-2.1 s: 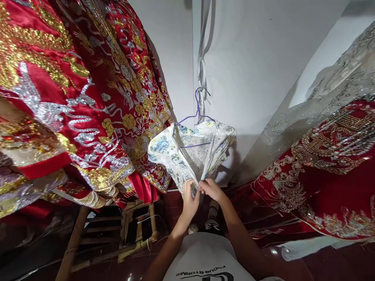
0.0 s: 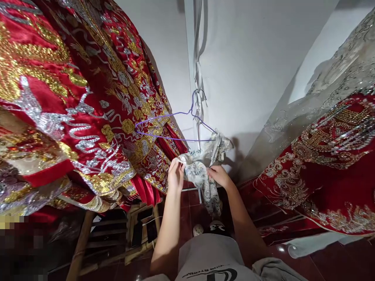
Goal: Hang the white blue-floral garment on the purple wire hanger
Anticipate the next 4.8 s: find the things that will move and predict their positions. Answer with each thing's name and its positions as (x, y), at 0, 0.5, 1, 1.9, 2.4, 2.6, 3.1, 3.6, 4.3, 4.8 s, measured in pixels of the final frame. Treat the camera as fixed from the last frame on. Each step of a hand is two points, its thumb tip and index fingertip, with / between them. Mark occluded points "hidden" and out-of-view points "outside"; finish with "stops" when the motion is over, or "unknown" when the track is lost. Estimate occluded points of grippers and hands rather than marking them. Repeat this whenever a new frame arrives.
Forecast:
white blue-floral garment: (204, 170) (207, 191) (200, 176) (210, 159) (205, 156) (210, 156) (206, 155) (206, 166) (227, 197) (198, 182)
purple wire hanger: (185, 123) (185, 123) (185, 123) (185, 123) (195, 119) (196, 119) (194, 117) (179, 133) (211, 142) (206, 143)
left hand: (179, 161)/(180, 162) (205, 175)/(209, 172) (173, 176)/(172, 181) (176, 139)/(180, 142) (168, 132)/(168, 128) (171, 127)/(174, 128) (168, 124)/(172, 124) (180, 130)/(183, 136) (217, 143)/(216, 146) (207, 140)/(211, 130)
right hand: (204, 167)/(208, 175) (207, 169)/(207, 164) (214, 145)/(214, 145) (233, 130)/(233, 120) (235, 136)/(237, 137) (238, 129)/(235, 135) (246, 122)/(242, 128) (228, 146)/(219, 155) (211, 143)/(210, 134) (234, 127)/(237, 139)

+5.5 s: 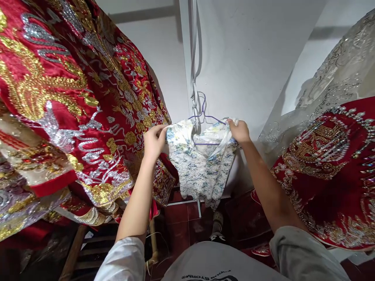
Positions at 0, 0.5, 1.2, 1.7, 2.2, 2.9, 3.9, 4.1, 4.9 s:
white blue-floral garment: (201, 160) (196, 164) (194, 171) (198, 173) (203, 170) (203, 171) (192, 154) (200, 159) (214, 197)
purple wire hanger: (203, 123) (200, 133) stops
left hand: (166, 129)/(170, 128) (178, 157)/(175, 158) (180, 173)/(181, 180) (193, 194)/(186, 188) (208, 195)/(209, 198) (208, 196)/(207, 201) (149, 142)/(153, 146) (162, 160)/(161, 162) (208, 170)/(208, 172)
right hand: (228, 120)/(229, 127) (204, 150)/(203, 137) (204, 182)/(205, 189) (206, 191)/(209, 199) (207, 190)/(210, 199) (205, 146)/(209, 154) (201, 162)/(201, 169) (200, 166)/(200, 174) (207, 177)/(204, 184)

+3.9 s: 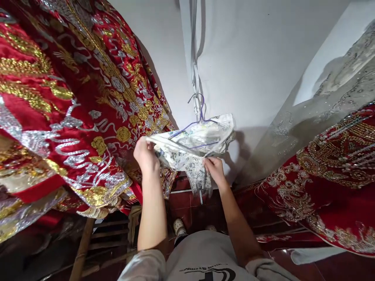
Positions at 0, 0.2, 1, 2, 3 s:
white blue-floral garment: (193, 150) (202, 154) (217, 196) (205, 169) (214, 167)
left hand: (145, 137)/(150, 141) (161, 155)/(161, 157) (210, 169)/(211, 170) (169, 156)/(171, 158) (175, 129)/(178, 130)
right hand: (203, 158)/(203, 165) (201, 162)/(201, 170) (209, 176)/(206, 181) (219, 146)/(222, 146) (239, 146)/(241, 148)

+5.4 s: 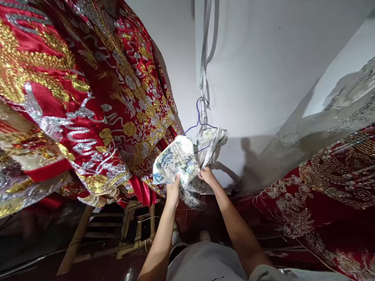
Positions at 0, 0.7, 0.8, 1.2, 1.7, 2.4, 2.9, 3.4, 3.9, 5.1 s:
white blue-floral garment: (189, 162) (204, 163) (205, 164) (204, 167) (197, 160) (210, 161) (212, 194) (196, 190) (197, 176) (202, 171)
left hand: (179, 174)/(175, 170) (205, 184)/(204, 189) (205, 183)/(204, 188) (201, 169)/(203, 164) (160, 137)/(162, 138) (191, 175)/(191, 170) (211, 169)/(212, 170) (187, 197)/(182, 203) (171, 170)/(169, 173) (169, 133)/(170, 136)
right hand: (197, 167)/(200, 175) (207, 166)/(206, 173) (207, 156)/(208, 164) (206, 140)/(204, 148) (203, 164)/(202, 170) (213, 173)/(213, 180) (205, 183)/(201, 178) (201, 151)/(197, 147) (215, 151)/(215, 155) (238, 148)/(241, 148)

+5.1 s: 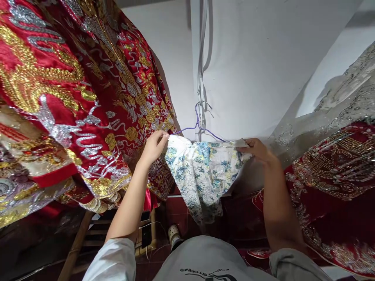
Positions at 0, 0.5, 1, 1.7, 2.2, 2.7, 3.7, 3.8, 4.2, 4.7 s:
white blue-floral garment: (202, 172) (199, 169) (204, 166) (217, 209) (198, 201) (195, 166) (193, 170) (194, 171) (198, 174) (209, 166)
purple wire hanger: (198, 130) (194, 129) (195, 129) (200, 165) (218, 163) (202, 130) stops
left hand: (169, 136)/(170, 139) (180, 132)/(183, 131) (175, 134)/(174, 136) (210, 155)/(203, 164) (230, 169)/(229, 162) (176, 169)/(174, 164) (196, 192)/(195, 186) (198, 193)/(197, 187) (193, 188)/(190, 186) (212, 195)/(212, 194)

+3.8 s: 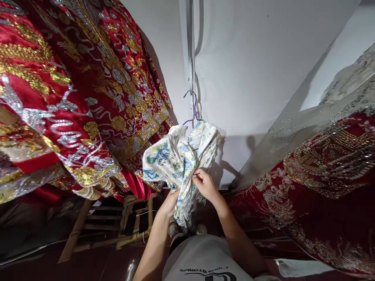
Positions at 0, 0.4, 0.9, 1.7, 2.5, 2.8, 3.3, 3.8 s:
white blue-floral garment: (185, 164) (188, 167) (199, 159) (186, 158) (198, 150) (207, 169) (198, 194) (183, 176)
left hand: (186, 185)/(188, 180) (182, 181)/(181, 179) (200, 188)/(200, 186) (178, 151)/(178, 142) (158, 153)/(157, 152) (181, 158)/(182, 158) (194, 173)/(198, 164) (163, 174)/(155, 177)
right hand: (192, 177)/(195, 180) (202, 181)/(204, 189) (198, 185)/(199, 194) (192, 134)/(191, 142) (192, 159)/(192, 166) (198, 169)/(200, 177) (194, 173)/(194, 174) (195, 145)/(192, 144)

